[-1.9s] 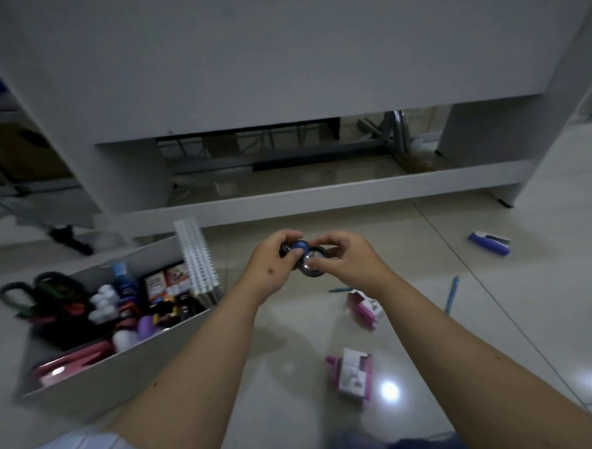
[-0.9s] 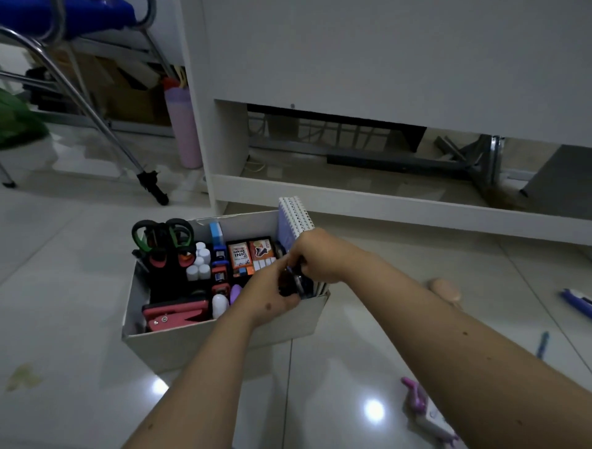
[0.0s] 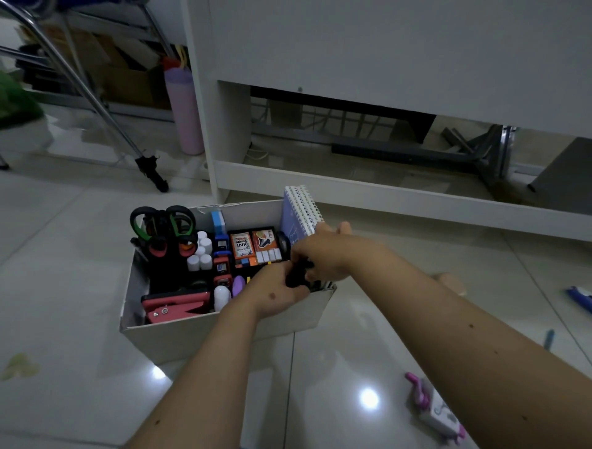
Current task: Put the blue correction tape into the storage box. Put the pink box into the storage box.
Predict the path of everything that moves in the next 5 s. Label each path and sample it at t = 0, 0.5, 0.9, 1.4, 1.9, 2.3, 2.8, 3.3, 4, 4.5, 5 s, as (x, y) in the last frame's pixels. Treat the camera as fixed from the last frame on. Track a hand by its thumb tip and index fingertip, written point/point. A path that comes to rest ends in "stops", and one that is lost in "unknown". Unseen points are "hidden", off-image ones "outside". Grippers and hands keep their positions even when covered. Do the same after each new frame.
blue correction tape: (298, 273) (298, 281) (304, 284) (304, 284) hidden hidden hidden hidden hidden hidden hidden
pink and white pencil sharpener: (437, 410) (437, 410) (437, 410) (437, 410) (428, 386) (396, 356) (299, 277) (254, 219) (242, 226) stops
left hand: (305, 285)/(309, 276) (312, 284)/(310, 283) (309, 283)/(300, 271) (382, 341)/(347, 296) (437, 427)/(414, 365) (420, 380)/(387, 325) (320, 313)/(293, 250) (252, 252)/(246, 227) (237, 251)/(228, 224) (282, 237)/(281, 207) (433, 293)/(429, 262)
right hand: (304, 270)/(295, 261) (302, 276)/(294, 270) (335, 277)/(320, 249) (415, 379)/(407, 329) (428, 404)/(428, 348) (405, 355)/(393, 338) (290, 306)/(293, 253) (242, 229)/(247, 202) (230, 233)/(236, 216) (294, 207)/(292, 193) (457, 300)/(459, 284)

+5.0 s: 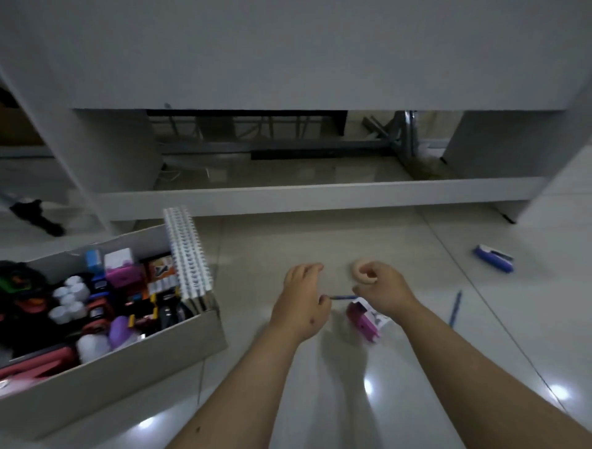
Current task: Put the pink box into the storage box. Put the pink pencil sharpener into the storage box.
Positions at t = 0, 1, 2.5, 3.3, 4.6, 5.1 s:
pink and white pencil sharpener: (368, 318) (301, 273) (142, 257) (147, 253) stops
round peach-colored case: (362, 270) (362, 270) (362, 270) (362, 270) (364, 268) (351, 257)
left hand: (323, 287)/(319, 257) (308, 291)/(280, 253) (164, 302)/(157, 283) (162, 298)/(157, 296) (357, 288)/(350, 263) (351, 284)/(351, 262)
right hand: (354, 288)/(358, 271) (299, 291)/(298, 238) (142, 251)/(139, 247) (166, 233)/(151, 229) (362, 282)/(368, 261) (345, 273)/(342, 250)

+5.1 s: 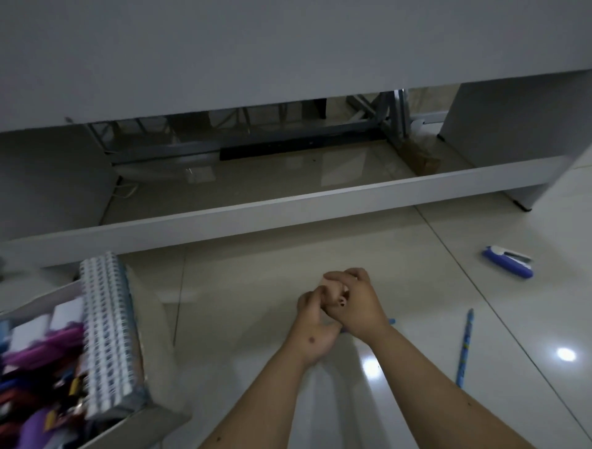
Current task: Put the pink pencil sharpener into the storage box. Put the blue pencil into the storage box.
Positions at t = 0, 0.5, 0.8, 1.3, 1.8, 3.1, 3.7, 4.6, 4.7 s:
round peach-colored case: (334, 291) (161, 287) (33, 316) (83, 308) (82, 304) (97, 301) stops
blue pencil: (389, 321) (389, 321) (389, 321) (389, 321) (389, 321) hidden (373, 330) (384, 324) (383, 332)
blue pencil: (464, 348) (464, 348) (464, 348) (464, 348) (464, 348) (464, 348) (477, 330) (397, 328) (398, 337)
left hand: (336, 325)/(336, 293) (168, 321)/(167, 272) (43, 355)/(49, 307) (58, 357)/(43, 317) (63, 361)/(43, 322) (148, 332)/(141, 273) (366, 363)/(366, 327) (381, 343)/(388, 344) (387, 341)/(395, 341)
right hand: (330, 307)/(325, 277) (152, 307)/(162, 250) (35, 333)/(41, 284) (89, 311)/(74, 298) (87, 300)/(96, 287) (214, 294)/(226, 264) (466, 372)/(449, 342) (401, 335)/(392, 326) (396, 332)/(385, 332)

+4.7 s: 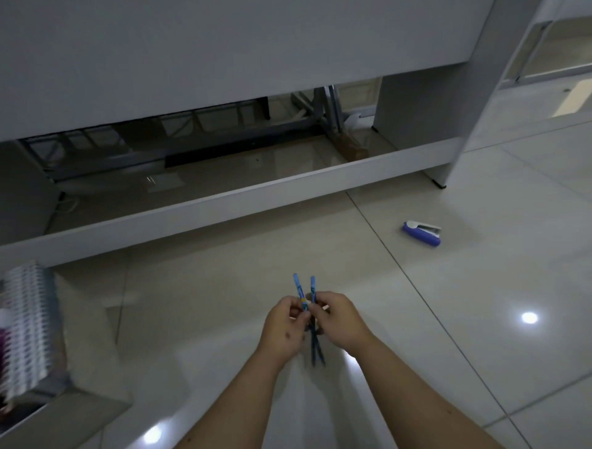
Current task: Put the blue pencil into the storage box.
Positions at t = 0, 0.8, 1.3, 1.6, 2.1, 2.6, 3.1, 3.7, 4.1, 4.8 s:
blue pencil: (304, 305) outside outside outside outside outside outside outside outside outside
blue pencil: (313, 307) outside outside outside outside outside outside outside outside outside
left hand: (304, 312)/(307, 310) outside outside outside outside outside outside outside outside outside
right hand: (311, 303)/(304, 305) outside outside outside outside outside outside outside outside outside

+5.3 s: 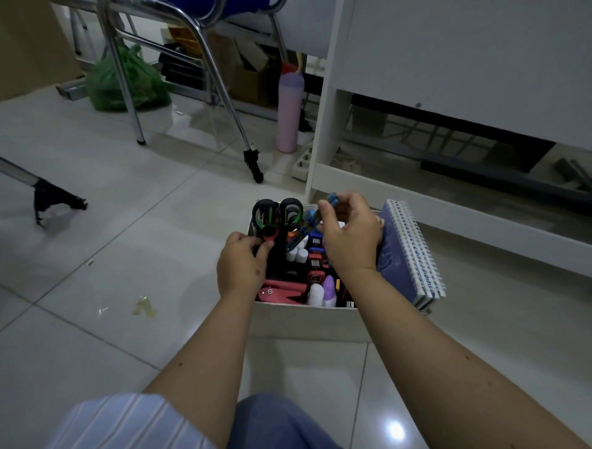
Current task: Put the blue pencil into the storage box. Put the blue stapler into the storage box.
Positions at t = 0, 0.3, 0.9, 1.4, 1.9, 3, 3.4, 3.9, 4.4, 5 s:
blue pencil: (312, 222) (303, 227) (283, 227) (286, 226) (287, 224) hidden hidden hidden hidden hidden
blue pencil: (314, 223) (305, 228) (285, 227) (288, 227) (289, 225) hidden hidden hidden hidden hidden
left hand: (266, 236)/(260, 243) (265, 234)/(259, 243) (266, 237)/(261, 243) (265, 234)/(261, 245) (262, 236)/(262, 245) (259, 238)/(259, 257) (286, 251)/(283, 251) (562, 327)/(537, 312) outside outside
right hand: (321, 199)/(327, 201) (315, 206)/(315, 204) (284, 223)/(285, 216) (298, 212)/(297, 207) (293, 215)/(296, 209) (307, 258)/(291, 227) (373, 251)/(363, 239) (577, 332)/(558, 316) outside outside

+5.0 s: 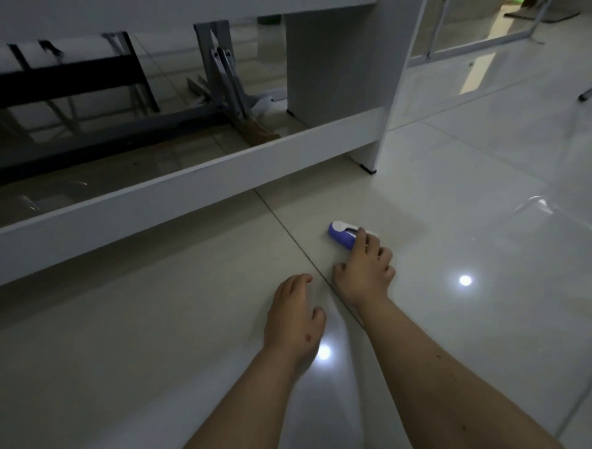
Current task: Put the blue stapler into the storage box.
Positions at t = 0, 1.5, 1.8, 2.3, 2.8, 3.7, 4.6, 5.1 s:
blue stapler: (348, 235) hidden hidden outside outside stops

